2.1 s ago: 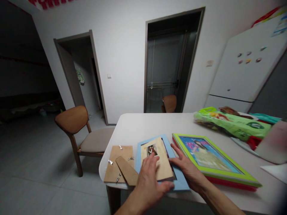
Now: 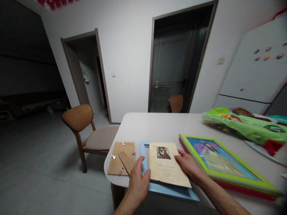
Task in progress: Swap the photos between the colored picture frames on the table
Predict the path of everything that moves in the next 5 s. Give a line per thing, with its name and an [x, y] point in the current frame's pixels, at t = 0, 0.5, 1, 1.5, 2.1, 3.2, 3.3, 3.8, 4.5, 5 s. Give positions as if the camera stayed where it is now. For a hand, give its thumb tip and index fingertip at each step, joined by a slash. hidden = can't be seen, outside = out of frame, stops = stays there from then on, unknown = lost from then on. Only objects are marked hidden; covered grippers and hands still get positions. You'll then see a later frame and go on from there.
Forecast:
light blue picture frame: [165, 169] [165, 169] [165, 169] [165, 169] [165, 169] [161, 164] [161, 165] [159, 164] [160, 168] [161, 168]
brown backing board with stand: [122, 158] [122, 158] [122, 158] [124, 159] [162, 165] [160, 163] [161, 163] [159, 162] [159, 166] [160, 168]
pink portrait photo with cream back: [167, 164] [162, 164] [160, 164] [163, 166] hidden hidden hidden hidden hidden hidden
left hand: [148, 170]/[145, 157] [157, 185]/[155, 171] [125, 185]/[123, 163] [116, 179]/[118, 163] [159, 187]/[157, 170] [161, 199]/[157, 181] [160, 199]/[156, 181] [159, 200]/[156, 181] [160, 204]/[155, 180] [157, 204]/[153, 175]
right hand: [174, 156]/[167, 148] [168, 156]/[168, 156] [153, 162]/[152, 152] [133, 172]/[129, 157] [177, 180]/[171, 170] [170, 176]/[163, 168] [169, 185]/[160, 179] [160, 171]/[153, 165] [152, 154]/[151, 154] [153, 147]/[154, 148]

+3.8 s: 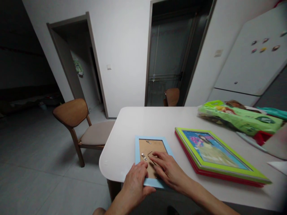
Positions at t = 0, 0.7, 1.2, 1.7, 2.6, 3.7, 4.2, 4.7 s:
light blue picture frame: [155, 159] [156, 162] [156, 163] [157, 158] [220, 144] [153, 123] [164, 132] [164, 132]
pink portrait photo with cream back: hidden hidden hidden hidden [218, 144] [152, 123] [164, 129] [164, 129]
green picture frame: [212, 150] [212, 150] [212, 150] [212, 150] [212, 150] [153, 135] [151, 126] [151, 126]
red picture frame: [212, 175] [212, 175] [212, 175] [212, 175] [212, 175] [153, 140] stops
left hand: [154, 194]/[151, 175] [155, 198]/[150, 175] [152, 198]/[148, 169] [155, 188]/[157, 168] [211, 158]/[196, 146] [140, 127]/[136, 127] [170, 113]/[147, 93] [137, 108]/[151, 127]
right hand: [155, 166]/[148, 159] [148, 149]/[146, 148] [149, 141]/[150, 142] [176, 145]/[171, 146] [246, 147]/[231, 141] [165, 123]/[165, 122] [167, 116]/[174, 90] [174, 106]/[170, 127]

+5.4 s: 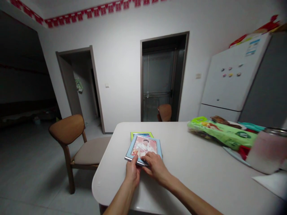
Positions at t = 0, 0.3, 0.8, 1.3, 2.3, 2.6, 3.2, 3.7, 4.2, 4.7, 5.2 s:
light blue picture frame: [144, 149] [162, 162] [159, 196] [157, 192] [154, 191] [154, 189] [154, 189] [153, 189] [155, 190] [158, 192] [162, 194]
brown backing board with stand: hidden [159, 163] [158, 194] [156, 191] [153, 190] [153, 188] [152, 187] [152, 188] [128, 183] [117, 187] [113, 187]
pink portrait photo with cream back: [144, 148] hidden hidden hidden hidden hidden hidden hidden [155, 189] [155, 189] [160, 189]
left hand: [139, 155]/[139, 153] [163, 191]/[158, 170] outside/[175, 214] outside/[172, 214] [139, 197]/[137, 178] [137, 196]/[137, 177] [137, 197]/[136, 177] [139, 195]/[135, 176] [120, 176]/[120, 176] [108, 180]/[105, 172] [173, 213]/[157, 178]
right hand: [145, 165]/[142, 159] [169, 157]/[163, 148] [169, 180]/[161, 170] [171, 185]/[167, 171] [144, 188]/[142, 188] [139, 184]/[140, 188] [159, 213]/[155, 214] [159, 197]/[153, 183] [154, 186]/[150, 175] [171, 182]/[168, 170] [169, 180]/[172, 163]

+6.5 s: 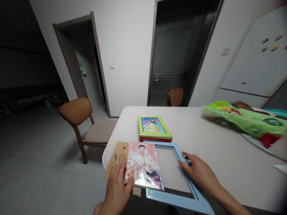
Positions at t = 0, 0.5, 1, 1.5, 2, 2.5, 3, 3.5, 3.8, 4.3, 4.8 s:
brown backing board with stand: [120, 161] [120, 161] [120, 161] [120, 161] [120, 161] [120, 161] [123, 159] [164, 169] [167, 167] [171, 167] [171, 167]
pink portrait photo with cream back: [144, 165] [144, 164] [154, 159] [169, 168] [169, 167] [168, 168] [168, 169] [168, 169] hidden hidden hidden
left hand: [129, 176]/[128, 163] [145, 191]/[143, 166] [146, 162]/[146, 152] [162, 197]/[157, 171] [167, 208]/[161, 175] [166, 211]/[158, 174] [115, 178]/[116, 161] [162, 202]/[157, 173] [169, 195]/[163, 173] [175, 212]/[164, 177] unknown
right hand: [180, 159]/[182, 152] [155, 162]/[156, 148] [166, 155]/[163, 147] [176, 158]/[170, 148] [176, 155]/[173, 147] [173, 157]/[172, 147] [126, 179]/[125, 160] [184, 191]/[171, 169] [189, 188]/[177, 173] [180, 163]/[172, 159] [189, 165]/[180, 163]

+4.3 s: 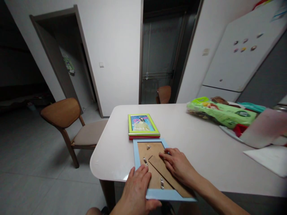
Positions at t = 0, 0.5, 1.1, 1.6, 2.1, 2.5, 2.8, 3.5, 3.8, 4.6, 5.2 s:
light blue picture frame: [157, 165] [157, 165] [158, 165] [157, 165] [155, 165] [155, 165] [155, 165] [157, 167] [158, 166] [158, 167] [164, 163]
right hand: [166, 160]/[160, 156] [175, 161]/[166, 160] [166, 187]/[158, 187] [166, 187]/[158, 190] [154, 170]/[148, 167] [145, 163]/[142, 165] [143, 166]/[141, 171] [149, 146]/[146, 146] [148, 145]/[147, 147] [181, 152]/[178, 154] [180, 157]/[180, 144]

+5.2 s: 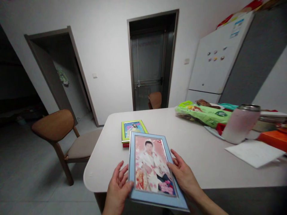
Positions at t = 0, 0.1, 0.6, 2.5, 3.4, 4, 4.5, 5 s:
light blue picture frame: [153, 166] [156, 169] [184, 152] [182, 150] stops
pink portrait photo with cream back: [153, 165] [155, 168] [184, 152] [181, 149] stops
green picture frame: [134, 129] [134, 129] [134, 129] [148, 173] [144, 172] stops
left hand: [133, 178]/[124, 160] [139, 188]/[129, 164] [180, 185]/[167, 155] [154, 211]/[159, 195] [128, 179]/[124, 162] [127, 179]/[125, 162] unknown
right hand: [167, 159]/[168, 147] [169, 160]/[169, 147] [196, 146]/[191, 139] [163, 167]/[156, 159] [152, 162]/[150, 162] [128, 170]/[128, 172] [134, 168]/[131, 167] [143, 186]/[139, 182]

